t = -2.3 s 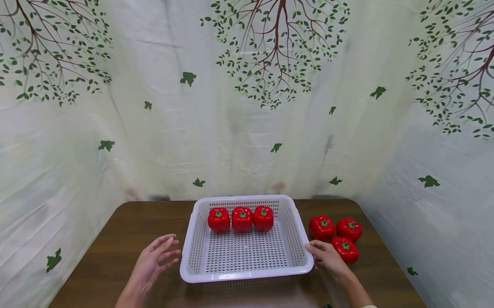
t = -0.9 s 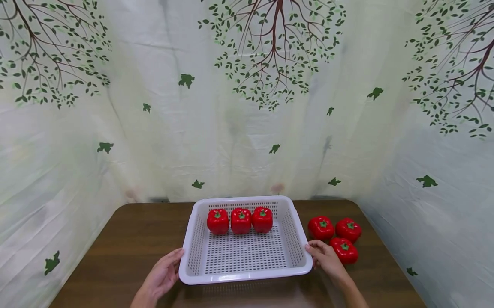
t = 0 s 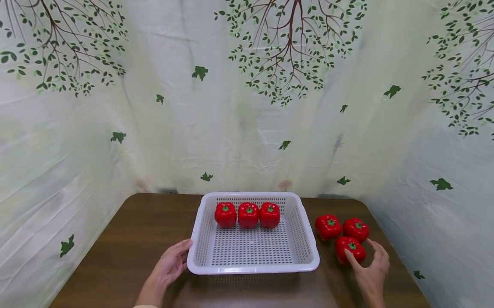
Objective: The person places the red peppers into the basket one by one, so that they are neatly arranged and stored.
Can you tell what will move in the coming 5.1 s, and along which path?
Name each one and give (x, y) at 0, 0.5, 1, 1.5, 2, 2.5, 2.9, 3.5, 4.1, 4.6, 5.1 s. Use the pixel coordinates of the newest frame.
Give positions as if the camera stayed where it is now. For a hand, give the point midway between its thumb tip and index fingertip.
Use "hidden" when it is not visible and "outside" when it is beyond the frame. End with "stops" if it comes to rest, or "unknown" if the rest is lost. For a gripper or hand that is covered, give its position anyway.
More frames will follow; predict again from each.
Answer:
red bell pepper: (350, 250) (350, 249) (349, 248) (350, 247) (351, 248) (353, 246) (355, 244) (350, 229) (321, 216) (291, 212) (266, 212)
right hand: (350, 245) (347, 248) (345, 247) (343, 246) (347, 247) (350, 244) (352, 241) (347, 227) (319, 212) (286, 208) (262, 208)

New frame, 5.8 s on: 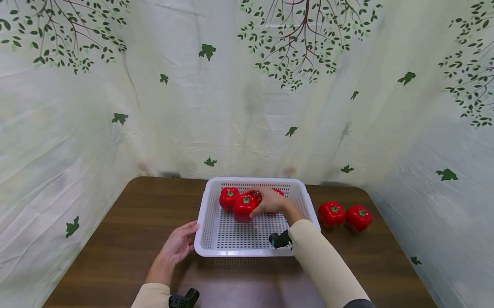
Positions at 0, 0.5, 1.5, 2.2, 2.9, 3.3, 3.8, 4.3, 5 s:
red bell pepper: (245, 207) (232, 214) (227, 220) (228, 224) stops
right hand: (240, 204) (228, 210) (223, 215) (226, 218) (253, 205) (280, 198) (311, 194) (320, 203) (320, 213)

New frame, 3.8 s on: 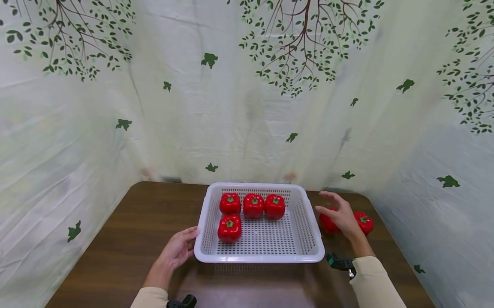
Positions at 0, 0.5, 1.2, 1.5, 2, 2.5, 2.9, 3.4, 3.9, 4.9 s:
red bell pepper: (329, 222) (329, 222) (330, 221) (329, 221) (328, 222) (328, 219) (331, 215) (334, 211) (328, 208) (300, 210)
right hand: (312, 199) (321, 208) (321, 219) (322, 221) (322, 221) (323, 218) (325, 213) (329, 209) (324, 205) (295, 206)

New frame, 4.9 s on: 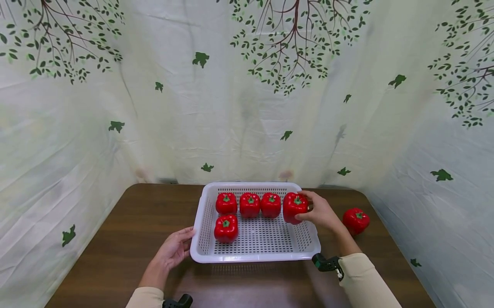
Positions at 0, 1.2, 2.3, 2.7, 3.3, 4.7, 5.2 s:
red bell pepper: (295, 208) (267, 219) (254, 226) stops
right hand: (291, 204) (260, 215) (246, 223) (246, 223) (257, 218) (317, 202) (338, 202)

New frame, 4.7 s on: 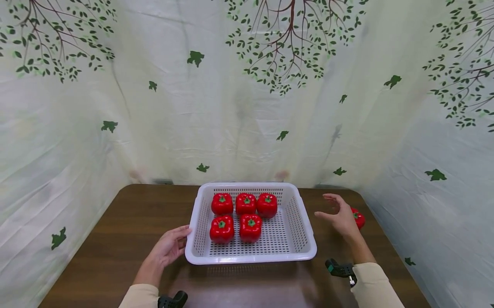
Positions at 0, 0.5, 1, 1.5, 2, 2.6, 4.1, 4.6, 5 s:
red bell pepper: (357, 219) (357, 219) (357, 219) (351, 220) (350, 221) (346, 223) (336, 211) (328, 207) (313, 207)
right hand: (313, 203) (334, 202) (342, 207) (345, 215) (346, 218) (339, 219) (330, 207) (322, 202) (309, 202)

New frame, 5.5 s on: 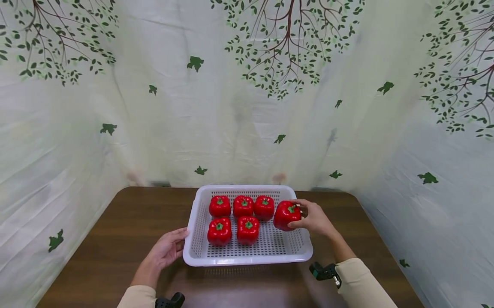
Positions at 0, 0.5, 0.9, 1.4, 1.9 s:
red bell pepper: (287, 216) (276, 223) (274, 227) stops
right hand: (282, 212) (270, 220) (266, 224) stops

